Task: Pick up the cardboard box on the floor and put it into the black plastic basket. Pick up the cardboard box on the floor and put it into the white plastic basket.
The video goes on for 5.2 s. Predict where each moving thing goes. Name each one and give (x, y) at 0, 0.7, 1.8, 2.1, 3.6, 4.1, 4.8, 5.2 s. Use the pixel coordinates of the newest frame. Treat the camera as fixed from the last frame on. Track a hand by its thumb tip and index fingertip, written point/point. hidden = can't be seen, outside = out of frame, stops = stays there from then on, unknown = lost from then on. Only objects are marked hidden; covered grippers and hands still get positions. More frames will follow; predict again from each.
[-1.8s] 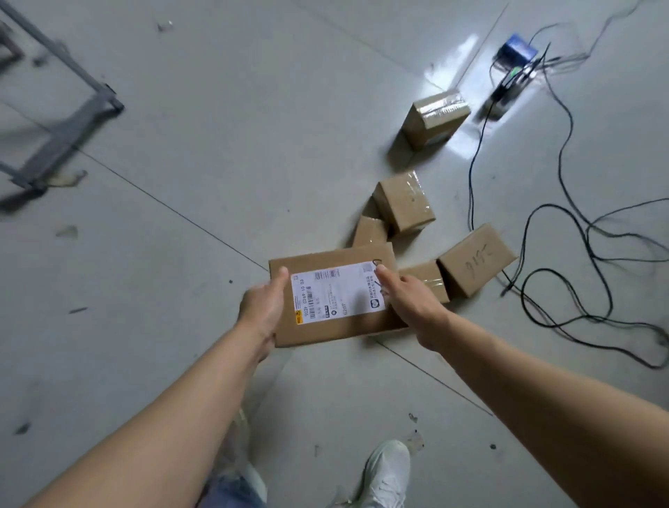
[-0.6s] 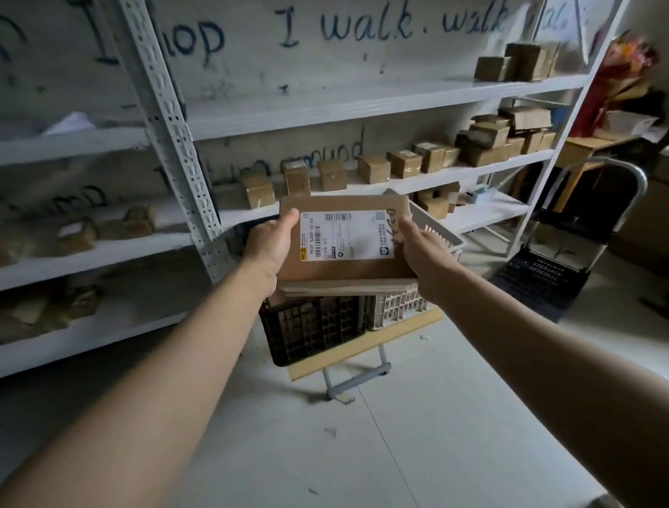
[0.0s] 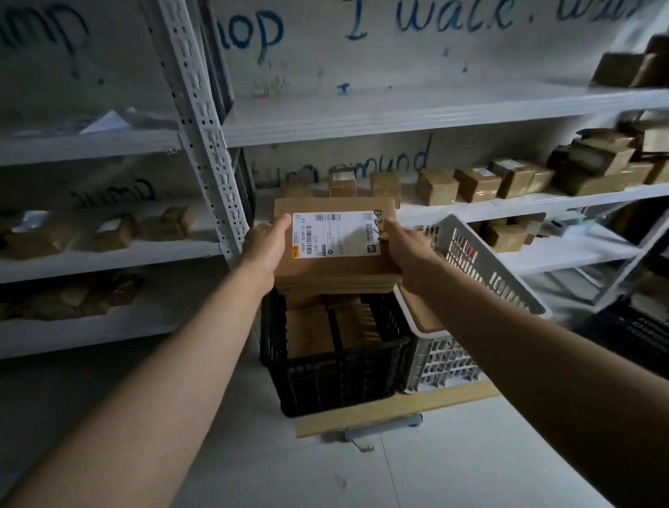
large flat cardboard box with white label: (336, 243) (302, 248) (310, 299) (305, 297) hidden hidden hidden hidden
left hand: (287, 213)/(293, 232) (286, 259)/(289, 264) (296, 314)/(299, 312) (296, 307)/(298, 310) (575, 285)/(594, 286) unknown
right hand: (383, 219)/(375, 243) (347, 253)/(344, 267) (339, 312)/(350, 313) (332, 323)/(334, 330) (609, 326)/(612, 317) unknown

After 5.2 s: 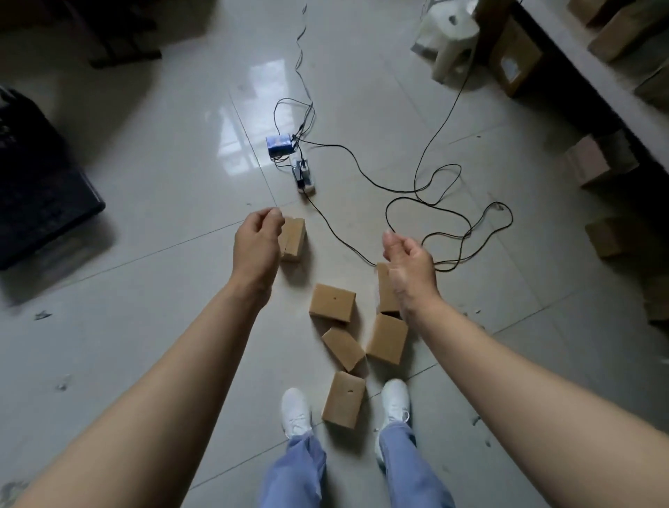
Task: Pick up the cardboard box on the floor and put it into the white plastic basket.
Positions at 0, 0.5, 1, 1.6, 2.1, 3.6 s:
small cardboard box with dark puncture mark: (332, 304) (332, 304) (336, 298) (307, 195) (125, 118) hidden
left hand: (275, 207)/(284, 209) (310, 274)/(312, 278) (317, 286)/(322, 294) (261, 173)/(273, 188) outside unknown
right hand: (384, 230)/(380, 235) (357, 280)/(357, 286) (345, 287)/(345, 298) (328, 177)/(328, 192) outside/(204, 65) unknown

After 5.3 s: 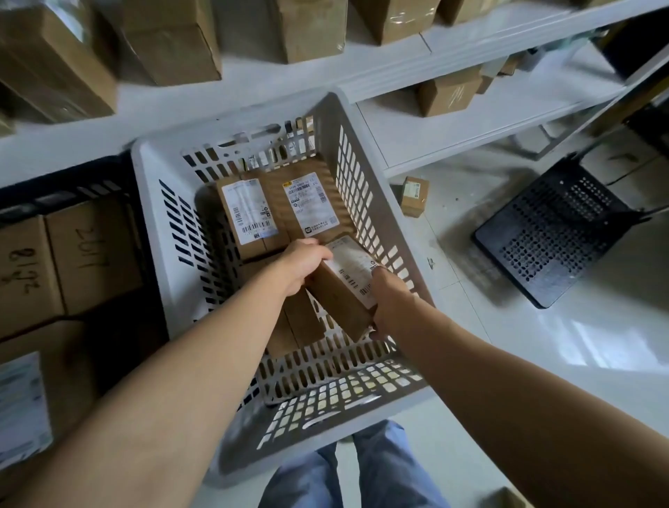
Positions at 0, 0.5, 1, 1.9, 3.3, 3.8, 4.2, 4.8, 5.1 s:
small cardboard box with dark puncture mark: (345, 283) (333, 281) (327, 266) (329, 277) stops

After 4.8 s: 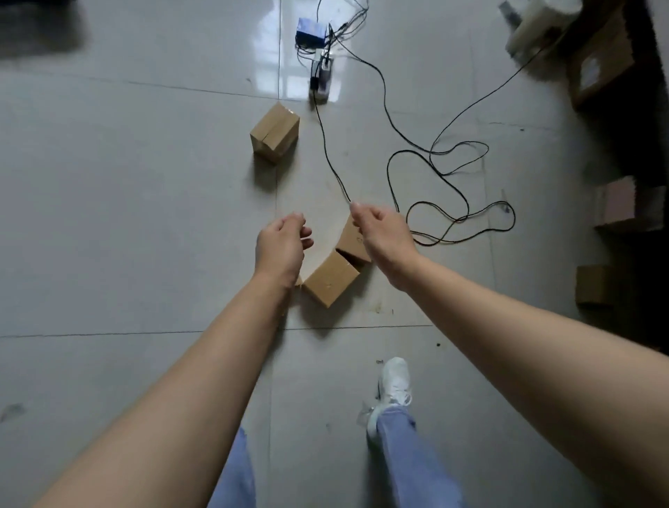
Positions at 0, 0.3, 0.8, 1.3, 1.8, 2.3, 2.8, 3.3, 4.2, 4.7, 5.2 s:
small taped cardboard box with scuff: (331, 279) (331, 279) (331, 280) (326, 216) hidden hidden hidden hidden hidden hidden outside
left hand: (299, 214)/(309, 224) (311, 269)/(319, 273) (309, 277)/(316, 280) (275, 206)/(288, 213) unknown
right hand: (353, 197)/(352, 227) (344, 244)/(344, 262) (338, 257)/(345, 262) (349, 166)/(349, 188) unknown

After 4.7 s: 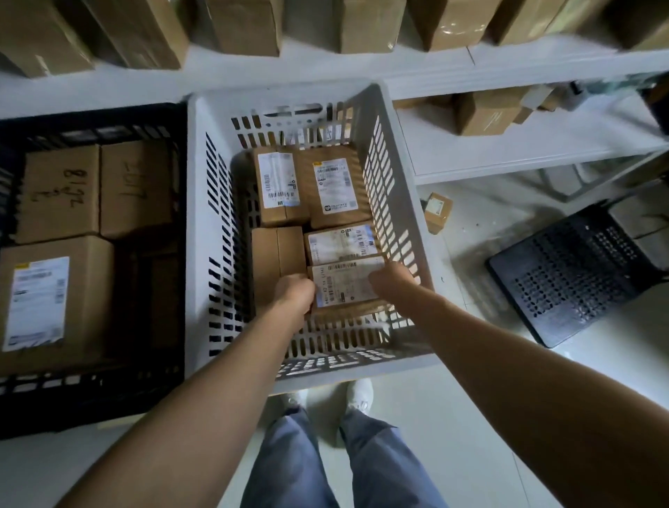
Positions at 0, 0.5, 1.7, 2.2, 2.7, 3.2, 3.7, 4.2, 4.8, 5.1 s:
right hand: (379, 277)/(378, 279) (375, 288)/(377, 287) (417, 99)/(398, 99) outside unknown

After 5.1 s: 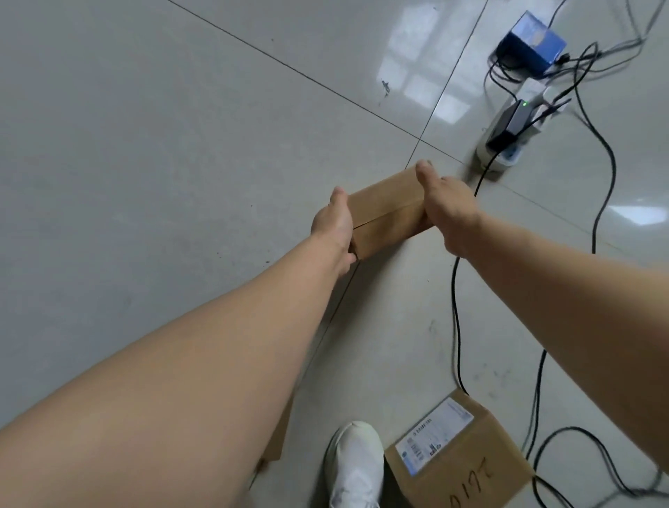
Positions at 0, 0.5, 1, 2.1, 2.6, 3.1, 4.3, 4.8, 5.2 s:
small cardboard box with taped seam: (388, 213) outside hidden hidden hidden hidden hidden hidden hidden

